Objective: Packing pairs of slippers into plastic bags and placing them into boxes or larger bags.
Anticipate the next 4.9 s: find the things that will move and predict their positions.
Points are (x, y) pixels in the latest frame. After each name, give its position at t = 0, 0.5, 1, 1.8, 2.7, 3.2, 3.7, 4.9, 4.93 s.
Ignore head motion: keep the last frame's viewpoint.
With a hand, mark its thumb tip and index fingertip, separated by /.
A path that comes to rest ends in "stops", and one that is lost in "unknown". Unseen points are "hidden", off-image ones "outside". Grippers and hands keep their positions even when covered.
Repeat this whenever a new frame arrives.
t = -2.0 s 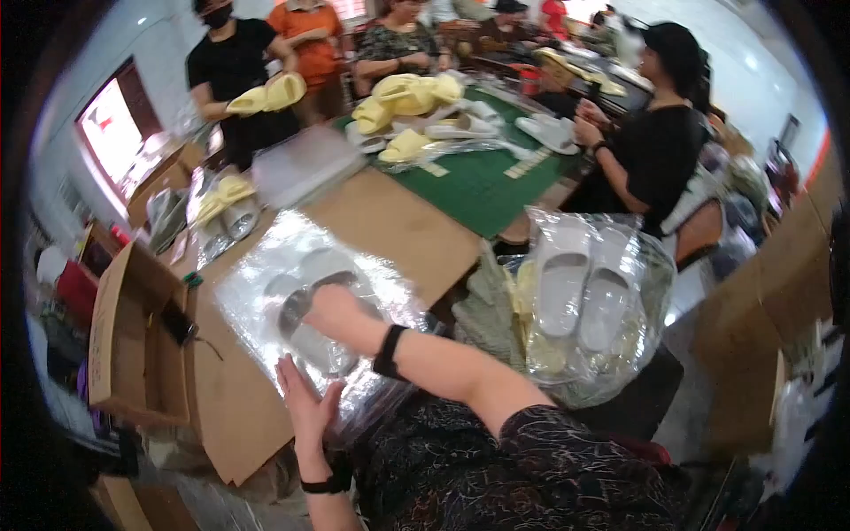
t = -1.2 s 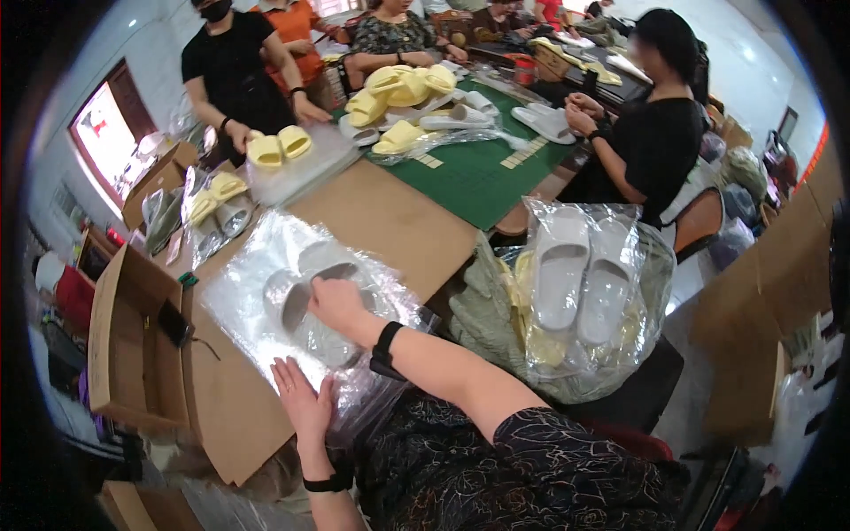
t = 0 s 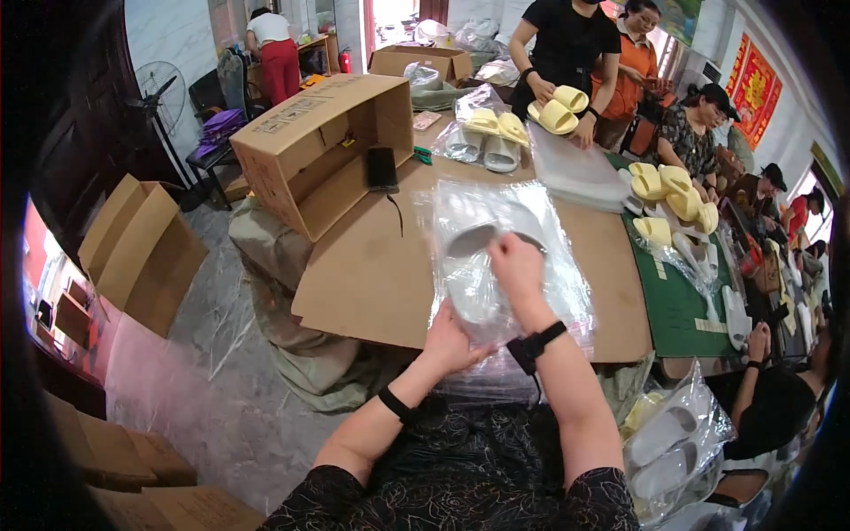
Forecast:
bagged pair of grey slippers: (491, 263) (374, 257) (367, 258) stops
pair of yellow slippers: (653, 231) (653, 231) (653, 231) (652, 249) (587, 263) (582, 273) stops
crumpled clear plastic wrapper: (684, 265) (684, 265) (684, 265) (684, 265) (684, 265) (654, 288) (732, 227) (731, 235) (731, 235)
second pair of yellow slippers: hidden hidden hidden (686, 227) (686, 227) (686, 227) (686, 227) (660, 269) (659, 265)
third pair of yellow slippers: hidden hidden hidden (674, 183) (674, 183) (674, 183) (674, 183) (652, 221) (651, 219)
left hand: (496, 348)/(471, 301) (493, 347)/(472, 298) (484, 354)/(461, 303) (480, 358)/(461, 305) (474, 357)/(456, 306) (475, 355)/(458, 304) (471, 358)/(454, 307) (479, 352)/(462, 305) (479, 352)/(461, 305)
right hand: (495, 242)/(500, 249) (365, 250)/(380, 248) (605, 234)/(610, 230) (640, 247)/(647, 248) (598, 273)/(604, 264) (655, 322)/(662, 324) (728, 262)/(746, 261) (632, 256)/(650, 256) (630, 257)/(647, 253)

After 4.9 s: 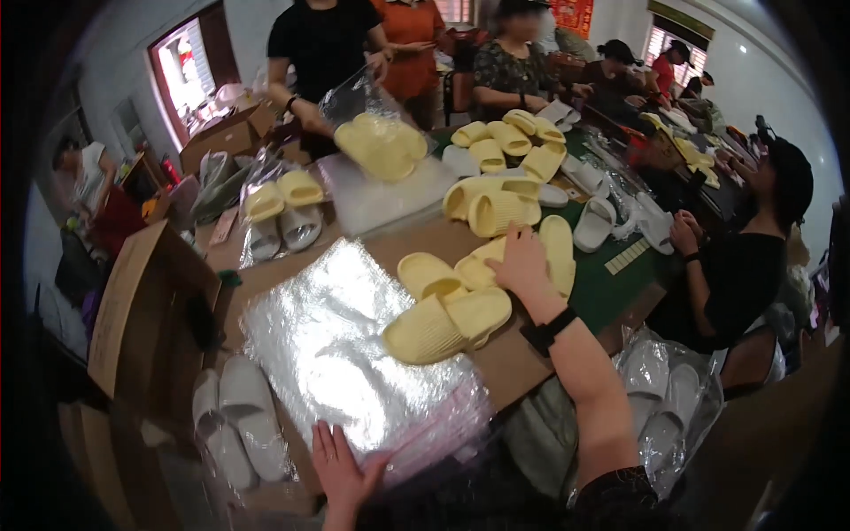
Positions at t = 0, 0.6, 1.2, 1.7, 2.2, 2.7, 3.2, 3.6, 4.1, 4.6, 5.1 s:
pair of yellow slippers: (444, 313) (427, 316) (412, 311) (427, 292) (440, 312) (444, 341) (484, 420) (489, 426) (502, 421) (451, 455) (442, 432)
clear plastic bag: hidden hidden hidden hidden (334, 380) (334, 380) (344, 376) (346, 368) (353, 372) (355, 375) (382, 410)
second pair of yellow slippers: (527, 256) (519, 273) stops
left hand: (382, 457)/(335, 429) (384, 456)/(334, 426) (385, 457)/(338, 426) (388, 457)/(341, 425) (385, 454)/(337, 418) (392, 449)/(384, 423) (373, 422)/(375, 413) (366, 418)/(367, 414) (384, 436)/(378, 426) (373, 429)/(374, 423) (411, 466)/(414, 457)
right hand: (491, 259)/(510, 241) (427, 310)/(418, 297) (411, 298)/(420, 286) (428, 285)/(440, 287) (452, 313)/(463, 316) (450, 349)/(458, 351) (495, 434)/(491, 416) (500, 440)/(496, 425) (510, 437)/(506, 421) (472, 473)/(476, 461) (437, 446)/(452, 442)

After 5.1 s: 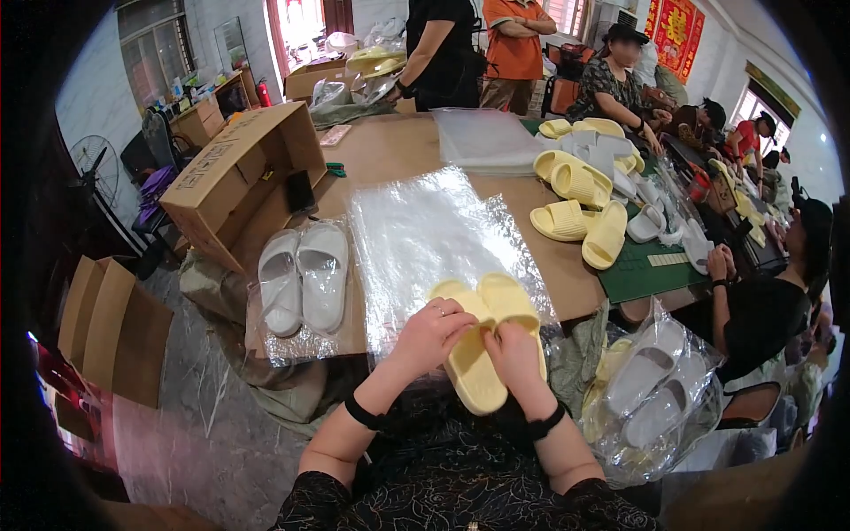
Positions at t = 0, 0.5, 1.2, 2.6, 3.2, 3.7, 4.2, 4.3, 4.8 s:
pair of yellow slippers: (487, 337) (449, 268) (449, 268) (428, 249) (290, 251) (287, 258) stops
clear plastic bag: (458, 279) (449, 278) (452, 278) (432, 265) (295, 271) (294, 282) stops
left hand: (466, 331)/(472, 323) (433, 339)/(436, 333) (467, 264)/(439, 260) (421, 242)/(410, 245) (294, 251)/(275, 250) (227, 348)/(226, 346) (299, 343)/(287, 333) (303, 336)/(292, 325) (316, 403)/(310, 397)
right hand: (485, 335)/(498, 339) (442, 279)/(455, 267) (476, 339)/(483, 327) (489, 317)/(486, 309) (487, 319)/(484, 310) (494, 315)/(490, 305) (503, 311)/(499, 304) (503, 310)/(498, 304) (404, 255)/(400, 252)

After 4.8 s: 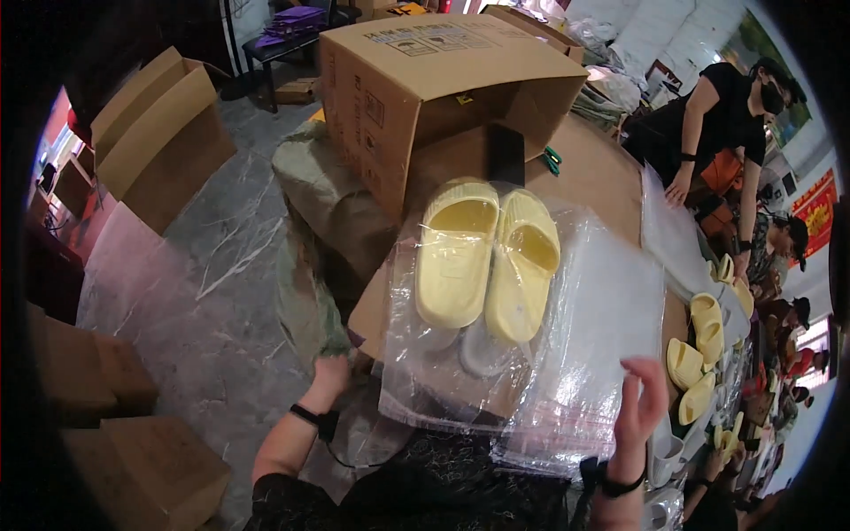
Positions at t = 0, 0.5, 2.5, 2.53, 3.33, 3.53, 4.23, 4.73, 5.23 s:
bagged pair of grey slippers: (471, 345) (471, 345) (471, 345) (471, 345) (471, 345) (471, 345) (407, 295) hidden hidden
pair of yellow slippers: (487, 260) (480, 247) (321, 324) (320, 322) (333, 302) (324, 307) (332, 363) (338, 395) (338, 395)
clear plastic bag: (478, 292) (463, 289) (324, 349) (323, 348) (333, 330) (328, 329) (328, 366) (328, 388) (328, 388)
left hand: (354, 369)/(350, 357) (363, 480)/(352, 463) (356, 480)/(351, 472) (357, 481)/(353, 473) (291, 428)/(259, 411) (268, 419)/(256, 404) (266, 444)/(264, 417) (267, 446)/(265, 421) (304, 424)/(293, 412)
right hand: (628, 372)/(626, 365) (475, 237)/(505, 235) (357, 418)/(367, 358) (359, 408)/(353, 357) (371, 374)/(364, 355) (356, 387)/(349, 372) (444, 303)/(481, 271) (339, 419)/(330, 394) (420, 465)/(415, 442)

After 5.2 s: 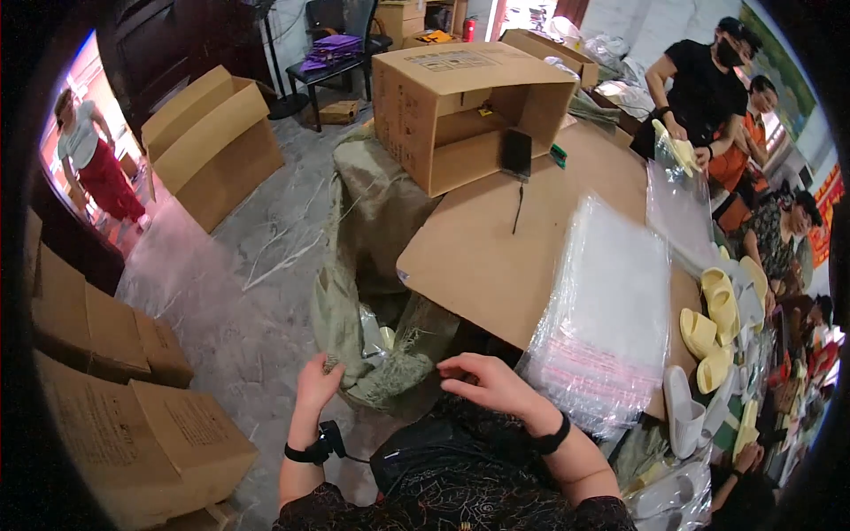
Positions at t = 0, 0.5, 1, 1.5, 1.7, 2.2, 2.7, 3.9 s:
pair of grey slippers: (696, 410) (696, 410) (696, 410) (702, 408) (699, 412) (694, 423) (680, 298) (596, 269)
left hand: (345, 367)/(336, 359) (418, 344)/(410, 303) (573, 370)/(586, 343) (557, 376)/(570, 350) (555, 378)/(570, 351) (558, 373)/(570, 347) (557, 374)/(570, 347) (560, 383)/(572, 356)
right hand: (449, 385)/(446, 366) (639, 381)/(644, 369) (712, 404)/(718, 416) (695, 412)/(723, 395) (698, 420)/(713, 407) (713, 408)/(718, 406) (715, 289)/(711, 295) (606, 259)/(607, 254)

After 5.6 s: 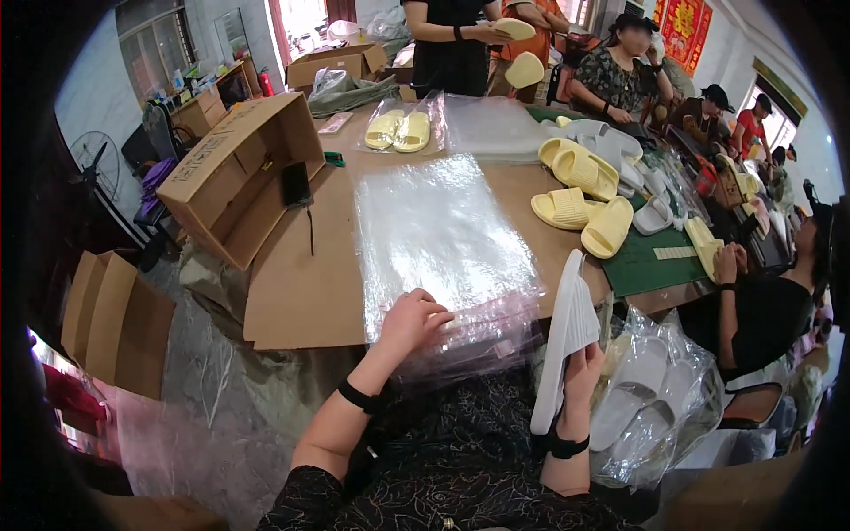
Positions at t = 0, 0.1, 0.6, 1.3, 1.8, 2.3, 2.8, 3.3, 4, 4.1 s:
pair of grey slippers: (567, 339) (566, 339) (559, 340) (555, 338) (497, 360) (448, 302) (428, 250) (430, 251) (421, 248) (397, 253)
clear plastic bag: (445, 248) (445, 248) (440, 243) (443, 247) (444, 246) (445, 257) (438, 256) (443, 262) (438, 256) (424, 262)
left hand: (448, 319)/(440, 315) (450, 323)/(443, 309) (429, 298)/(426, 301) (433, 313)/(433, 303) (445, 300)/(447, 293) (438, 322)/(446, 315) (407, 330)/(413, 325) (442, 245)/(409, 253) (416, 242)/(407, 245) (391, 248)/(382, 251)
right hand: (578, 334)/(573, 322) (573, 336)/(569, 323) (569, 341)/(569, 324) (566, 340)/(562, 331) (503, 358)/(516, 360) (452, 295)/(460, 298) (426, 260)/(436, 241) (512, 290)/(509, 282) (488, 314)/(488, 301) (488, 313)/(492, 300)

